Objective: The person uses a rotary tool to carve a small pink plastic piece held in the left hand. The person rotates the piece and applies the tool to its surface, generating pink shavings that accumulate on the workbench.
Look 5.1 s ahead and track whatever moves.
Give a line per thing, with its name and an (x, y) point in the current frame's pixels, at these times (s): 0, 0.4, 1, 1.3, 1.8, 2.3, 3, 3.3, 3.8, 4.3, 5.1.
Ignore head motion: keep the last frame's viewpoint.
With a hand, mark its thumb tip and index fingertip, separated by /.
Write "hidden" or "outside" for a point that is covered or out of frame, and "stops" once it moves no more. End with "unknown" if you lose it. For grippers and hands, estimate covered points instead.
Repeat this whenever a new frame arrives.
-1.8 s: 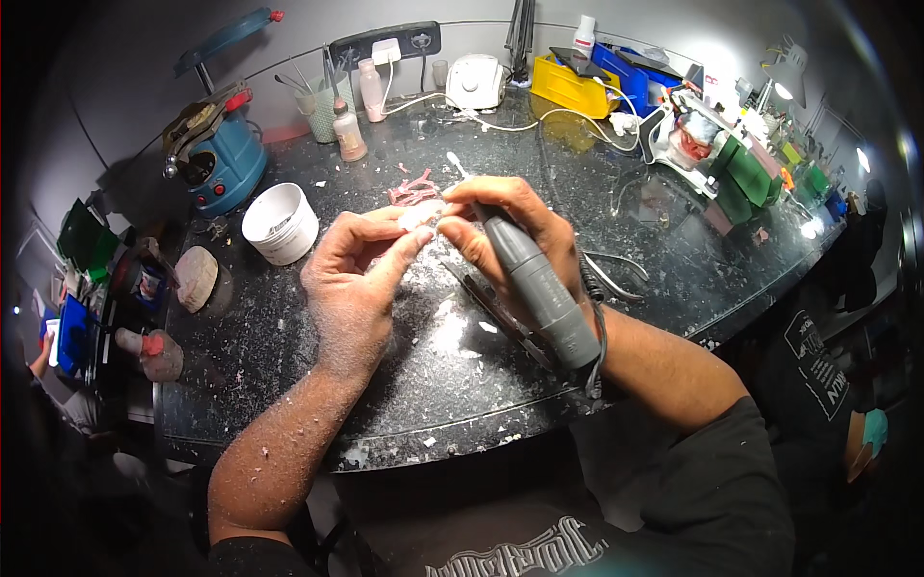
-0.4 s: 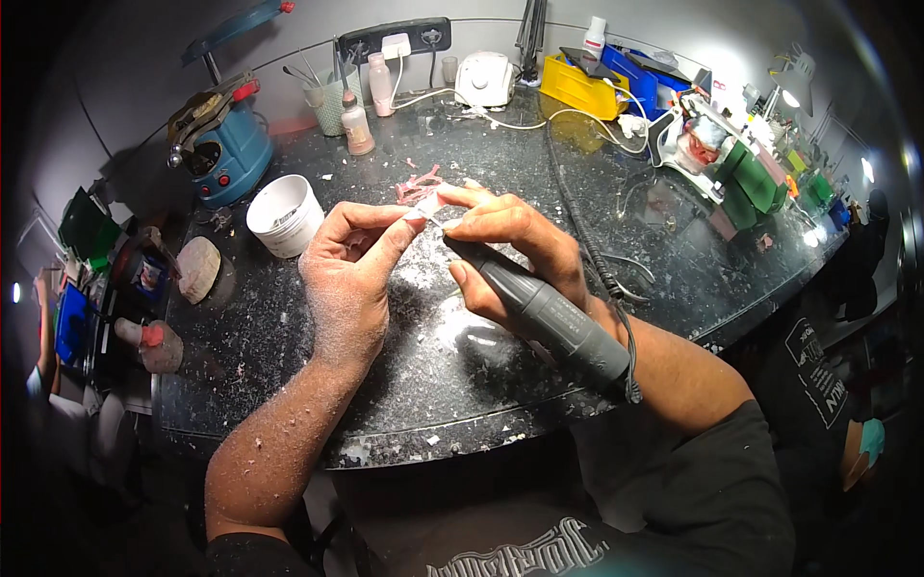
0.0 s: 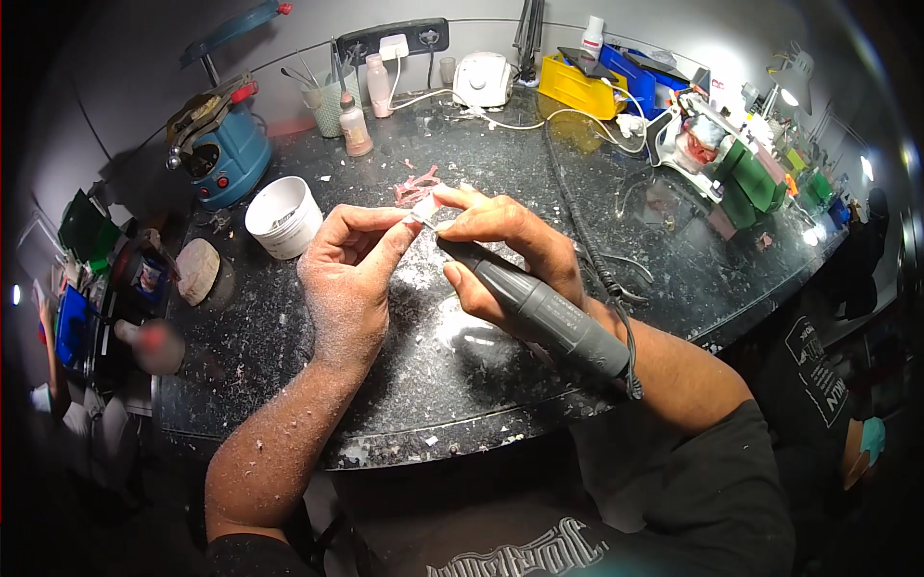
gray rotary tool: (534, 307) (536, 303) (534, 303) (536, 302) (554, 293) (542, 307) (543, 303) (542, 302) (544, 297) (537, 302) (535, 307)
right hand: (449, 271)/(451, 231) (451, 272)/(450, 231) (450, 274)/(447, 232) (450, 274)/(446, 234) (465, 261)/(462, 222) (463, 260)/(460, 230) (458, 265)/(458, 230) (459, 265)/(456, 231) (456, 266)/(453, 227) (453, 272)/(450, 233) (450, 275)/(444, 236)

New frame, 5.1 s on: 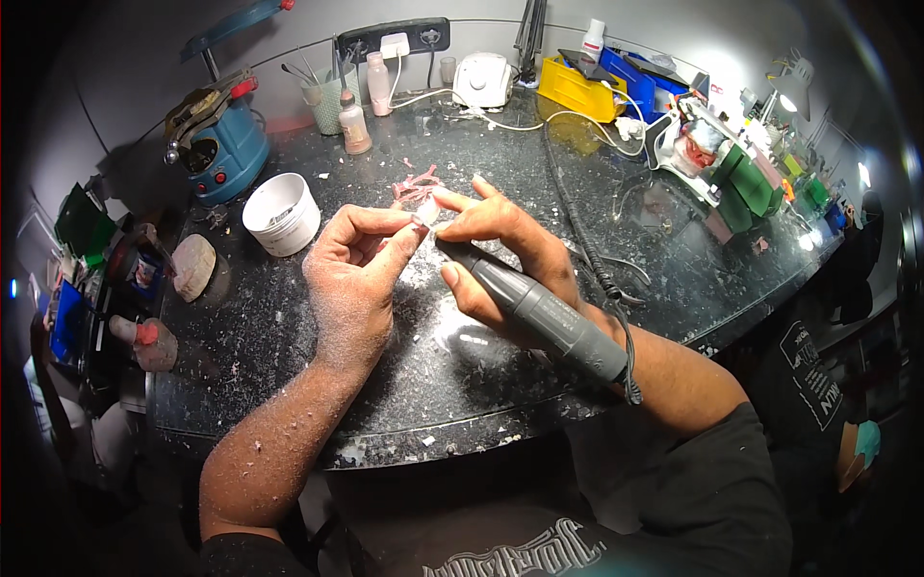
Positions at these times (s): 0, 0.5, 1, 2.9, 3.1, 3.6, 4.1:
gray rotary tool: (533, 307) (540, 306) (537, 304) (546, 304) (545, 304) (551, 299) (543, 304)
left hand: (412, 231)/(402, 224) (408, 226)/(398, 218) (409, 228)/(399, 220) (404, 223)/(395, 213) stops
right hand: (449, 275)/(443, 235) (455, 272)/(449, 236) (455, 270)/(449, 232) (462, 266)/(459, 231) (465, 263)/(462, 232) (466, 263)/(464, 227) (456, 279)/(452, 240)

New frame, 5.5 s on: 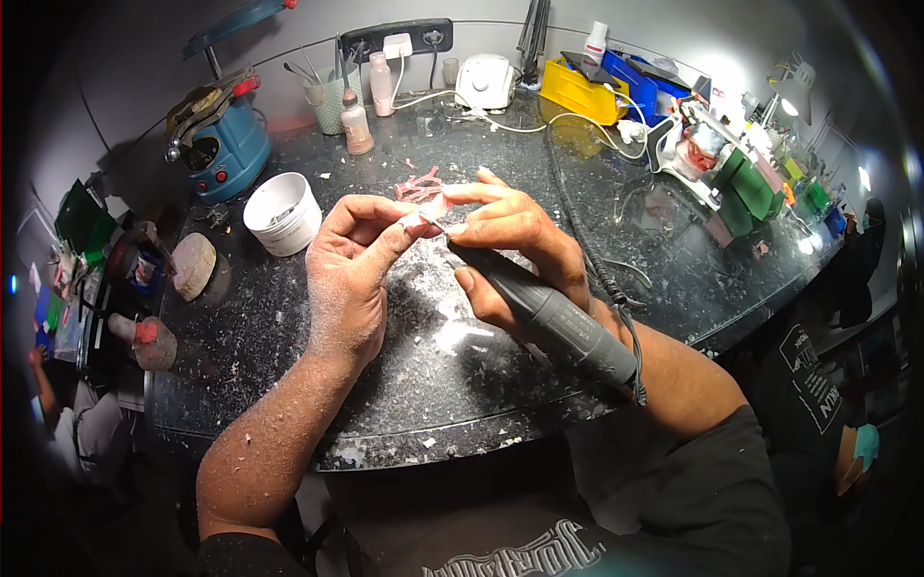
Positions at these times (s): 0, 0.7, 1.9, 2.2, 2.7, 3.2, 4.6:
gray rotary tool: (543, 307) (546, 309) (559, 282) (569, 265) (573, 260) (567, 273) (565, 275)
small pink denture piece: (424, 213) (422, 212) (439, 218) (445, 220) (418, 208) (415, 211) (429, 215)
left hand: (410, 224)/(398, 210) (406, 223)/(398, 208) (417, 228)/(416, 221) (437, 235)/(437, 209) (419, 228)/(407, 212) (418, 233)/(405, 219) (431, 241)/(422, 215)
right hand: (455, 279)/(455, 245) (467, 267)/(463, 232) (466, 239)/(479, 188) (469, 226)/(477, 179) (485, 216)/(488, 192) (472, 225)/(484, 200) (457, 243)/(468, 208)

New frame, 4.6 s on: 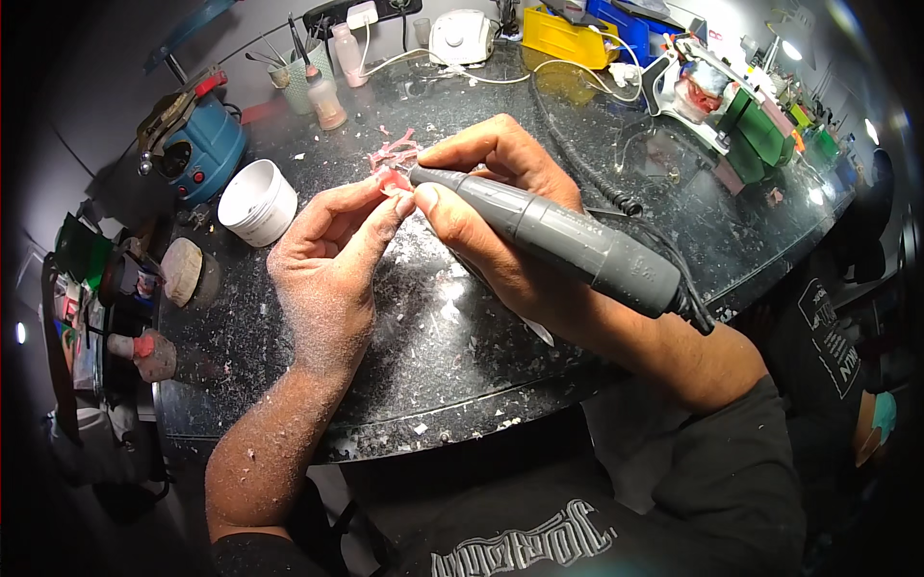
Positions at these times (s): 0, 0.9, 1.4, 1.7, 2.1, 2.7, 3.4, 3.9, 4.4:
gray rotary tool: (552, 234) (559, 222) (561, 223) (560, 226) (559, 227) (553, 192) (551, 207) (591, 190) (551, 246)
left hand: (399, 210)/(387, 182) (402, 207)/(396, 171) (408, 210)/(401, 178) (407, 210)/(402, 179) (410, 209)/(404, 181) (387, 194)/(405, 171) (408, 211)/(402, 175) (369, 194)/(384, 176) (366, 192)/(386, 177)
right hand: (419, 209)/(432, 168) (437, 186)/(445, 152) (431, 190)/(441, 159) (431, 192)/(442, 163) (431, 191)/(442, 165) (439, 168)/(440, 121) (433, 190)/(423, 142) (466, 151)/(441, 115) (433, 213)/(437, 175)

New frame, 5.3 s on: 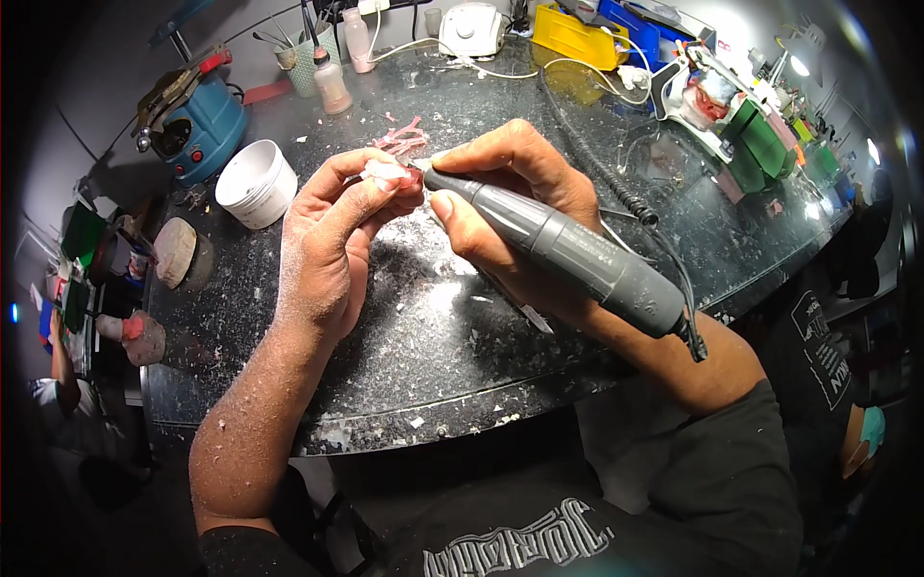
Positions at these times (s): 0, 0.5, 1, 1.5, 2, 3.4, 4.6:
gray rotary tool: (557, 245) (551, 258) (548, 265) (541, 265) (535, 271) (545, 279) (529, 283)
left hand: (376, 178)/(386, 157) (376, 178)/(386, 152) (373, 177)/(386, 160) (373, 180)/(381, 174) (377, 180)/(381, 177) (380, 185)/(375, 153) (384, 189)/(376, 174)
right hand: (431, 220)/(442, 173) (431, 226)/(436, 173) (434, 227)/(434, 178) (435, 228)/(430, 173) (434, 227)/(429, 172) (441, 225)/(441, 178) (423, 248)/(422, 197)

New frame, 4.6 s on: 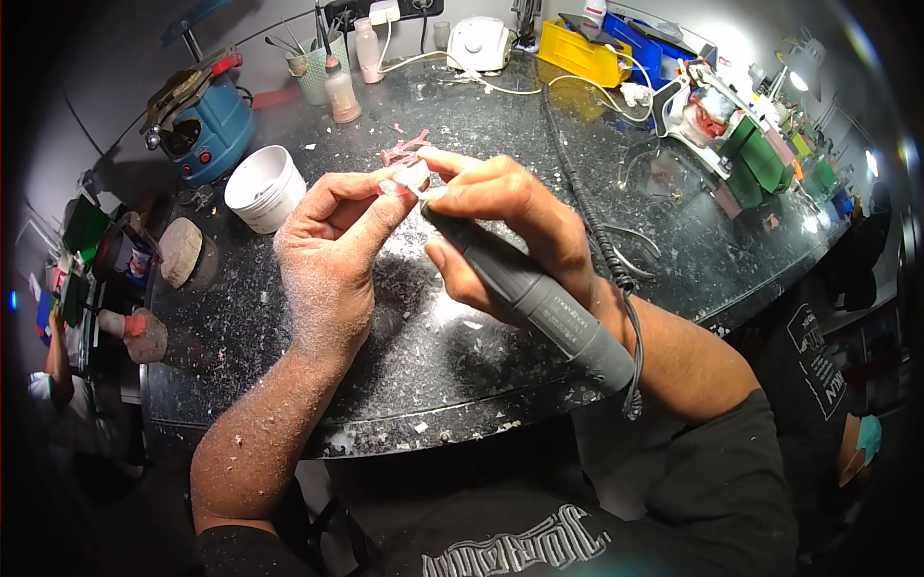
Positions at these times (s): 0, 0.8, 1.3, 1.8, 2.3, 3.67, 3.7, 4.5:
gray rotary tool: (534, 294) (536, 294) (527, 300) (519, 306) (523, 300) (550, 267) (551, 267) (591, 245)
small pink denture piece: (407, 180) (407, 186) (407, 186) (408, 189) (405, 185) (422, 191) (424, 191) (423, 181)
left hand: (396, 200)/(389, 185) (408, 209)/(395, 196) (406, 215)/(399, 200) (403, 214)/(397, 194) (400, 205)/(394, 185) (409, 203)/(415, 162) (410, 198)/(415, 157) (412, 190)/(414, 140)
right hand: (433, 258)/(435, 209) (436, 253)/(444, 204) (434, 255)/(433, 212) (429, 256)/(431, 212) (435, 256)/(434, 209) (446, 212)/(448, 159) (448, 211)/(450, 159) (469, 203)/(467, 160)

